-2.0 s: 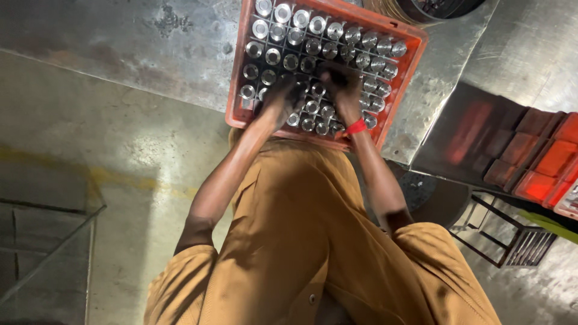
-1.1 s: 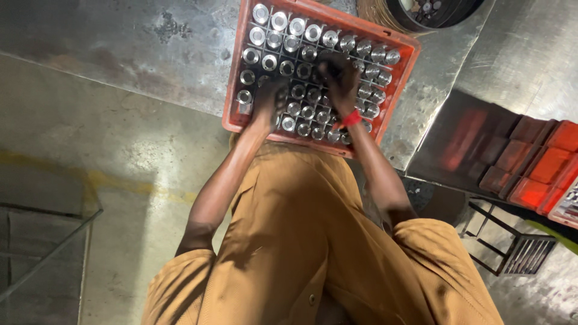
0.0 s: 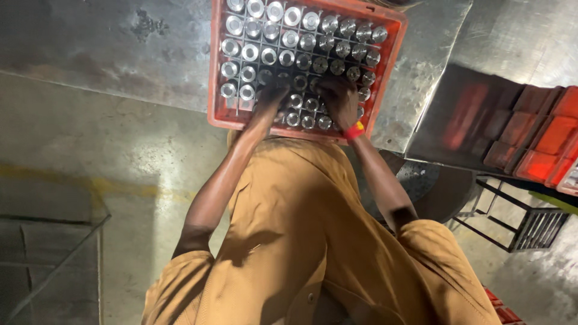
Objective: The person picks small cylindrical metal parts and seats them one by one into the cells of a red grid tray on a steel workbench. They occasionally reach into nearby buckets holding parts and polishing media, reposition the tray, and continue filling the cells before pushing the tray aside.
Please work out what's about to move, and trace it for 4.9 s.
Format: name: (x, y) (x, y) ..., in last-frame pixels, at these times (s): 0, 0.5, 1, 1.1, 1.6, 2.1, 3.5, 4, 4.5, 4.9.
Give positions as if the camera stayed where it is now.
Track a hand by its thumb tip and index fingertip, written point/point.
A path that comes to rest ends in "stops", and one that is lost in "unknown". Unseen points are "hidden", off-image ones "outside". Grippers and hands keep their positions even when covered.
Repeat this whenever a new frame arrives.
handful of small black caps: (276, 95) (265, 98) (248, 107) (248, 106) (253, 99) (270, 94) (276, 75) (281, 80) (277, 86) (287, 82)
left hand: (288, 83)/(291, 85) (272, 88)/(277, 83) (250, 98)/(253, 96) (251, 99)/(255, 97) (260, 90)/(263, 88) (278, 80)/(283, 77) (264, 54)/(283, 45) (277, 60)/(288, 61) (276, 55)/(285, 66) (291, 55)/(299, 67)
right hand: (318, 86)/(321, 82) outside outside outside outside outside (319, 59)/(326, 51) (305, 86)/(306, 80) (324, 33)/(329, 29) (297, 80)/(301, 68)

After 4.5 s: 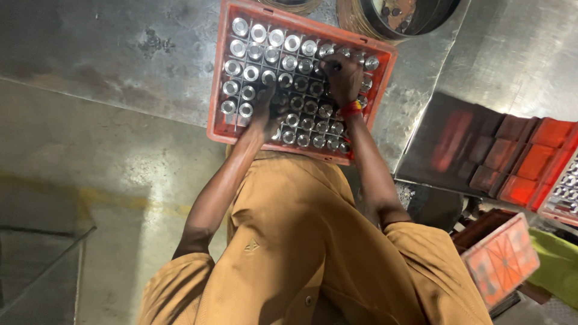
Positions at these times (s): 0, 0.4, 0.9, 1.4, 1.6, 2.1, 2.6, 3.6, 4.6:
handful of small black caps: (275, 105) (284, 102) (279, 96) (278, 97) (288, 99) (289, 110) (303, 112) (290, 108) (288, 107)
left hand: (275, 76)/(283, 86) (289, 76)/(296, 88) (277, 76)/(286, 87) (283, 82)/(291, 76) (299, 94)/(302, 81) (292, 91)/(296, 94) (312, 108)/(313, 109) (292, 92)/(300, 96) (289, 91)/(300, 92)
right hand: (321, 58)/(325, 55) (294, 100)/(298, 89) (336, 52)/(339, 47) (324, 43)/(327, 38) (309, 91)/(307, 85) (326, 113)/(325, 109) (315, 117)/(314, 104) (325, 94)/(329, 85) (336, 54)/(338, 53)

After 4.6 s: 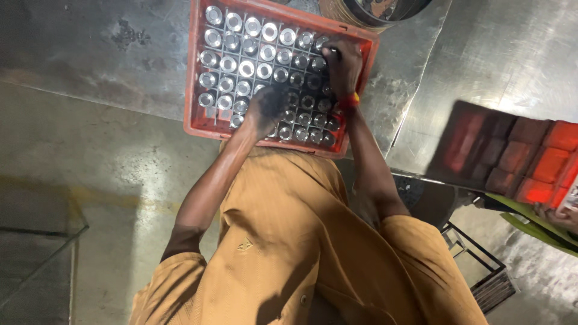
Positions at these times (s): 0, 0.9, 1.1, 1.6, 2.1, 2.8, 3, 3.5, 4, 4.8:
handful of small black caps: (275, 101) (294, 115) (285, 119) (284, 111) (298, 111) (297, 107) (298, 103) (287, 102) (296, 95) (295, 95)
left hand: (275, 85)/(287, 85) (302, 115)/(301, 126) (294, 105)/(300, 112) (288, 95)/(294, 97) (301, 98)/(310, 102) (303, 92)/(306, 101) (300, 93)/(306, 97) (292, 87)/(299, 86) (297, 79)/(307, 78) (301, 80)/(308, 77)
right hand: (322, 45)/(324, 44) (300, 125)/(305, 114) (313, 119)/(315, 112) (319, 99)/(324, 94) (315, 103)/(317, 96) (319, 92)/(314, 82) (324, 83)/(324, 73) (324, 57)/(329, 53) (331, 57)/(330, 49) (330, 35)/(337, 29)

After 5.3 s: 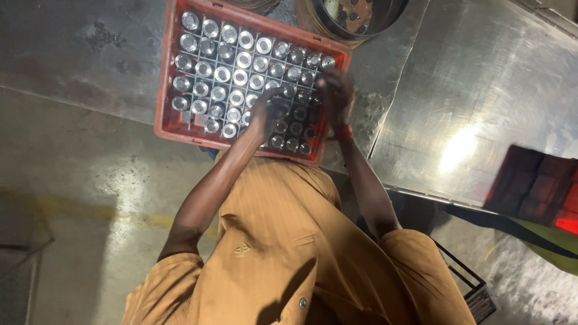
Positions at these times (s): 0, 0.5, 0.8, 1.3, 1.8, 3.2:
handful of small black caps: (276, 108) (274, 108) (287, 115) (273, 114) (289, 119) hidden
left hand: (276, 91)/(285, 90) (276, 97)/(280, 93) (291, 108)/(292, 92) (273, 96)/(281, 98) (292, 109)/(297, 106) (249, 99)/(287, 101)
right hand: (320, 81)/(324, 72) (333, 56)/(336, 54) (291, 117)/(291, 108) (324, 76)/(327, 71) (300, 121)/(299, 114) (319, 115)/(323, 114)

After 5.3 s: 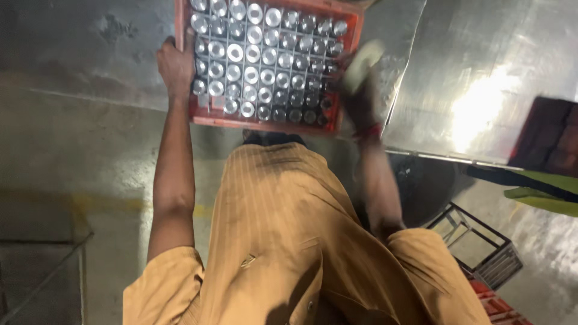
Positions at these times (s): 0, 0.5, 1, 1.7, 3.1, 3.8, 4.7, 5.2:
pale green cylindrical tapping tool: (361, 65) (326, 114) (325, 106) (327, 111) (323, 79) (363, 52) (335, 22) (344, 12)
right hand: (370, 61)/(355, 52) (321, 121)/(335, 100) (315, 111)/(335, 88) (316, 114)/(323, 106) (324, 82)/(333, 69) (341, 58)/(358, 38) (332, 14)/outside (330, 12)/outside

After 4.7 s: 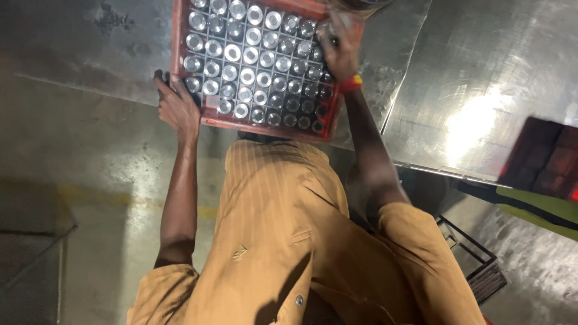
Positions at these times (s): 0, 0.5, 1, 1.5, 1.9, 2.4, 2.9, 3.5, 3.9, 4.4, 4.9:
red grid tray of metal parts: (264, 63) (264, 62) (269, 63) (272, 58) (275, 58) (276, 58) (275, 56) (274, 62) (278, 57) (284, 56) (286, 57)
pale green cylindrical tapping tool: (336, 30) (345, 21) (320, 14) (330, 40) (331, 56) (328, 77) (315, 94) (320, 111) (283, 109) (282, 82) (281, 78)
left hand: (174, 72)/(156, 68) (177, 74)/(160, 70) (183, 74)/(167, 71) (185, 71)/(169, 67) (186, 69)/(170, 64) (189, 68)/(174, 62) (190, 64)/(171, 60) (192, 61)/(176, 55) (193, 61)/(177, 55) (199, 62)/(183, 56) (201, 62)/(184, 57)
right hand: (333, 22)/(343, 3) (331, 19)/outside (305, 16)/outside (323, 38)/(343, 18) (321, 59)/(338, 40) (313, 82)/(325, 67) (305, 100)/(319, 86) (307, 118)/(321, 106) (277, 112)/(282, 99) (271, 86)/(279, 67) (272, 84)/(282, 65)

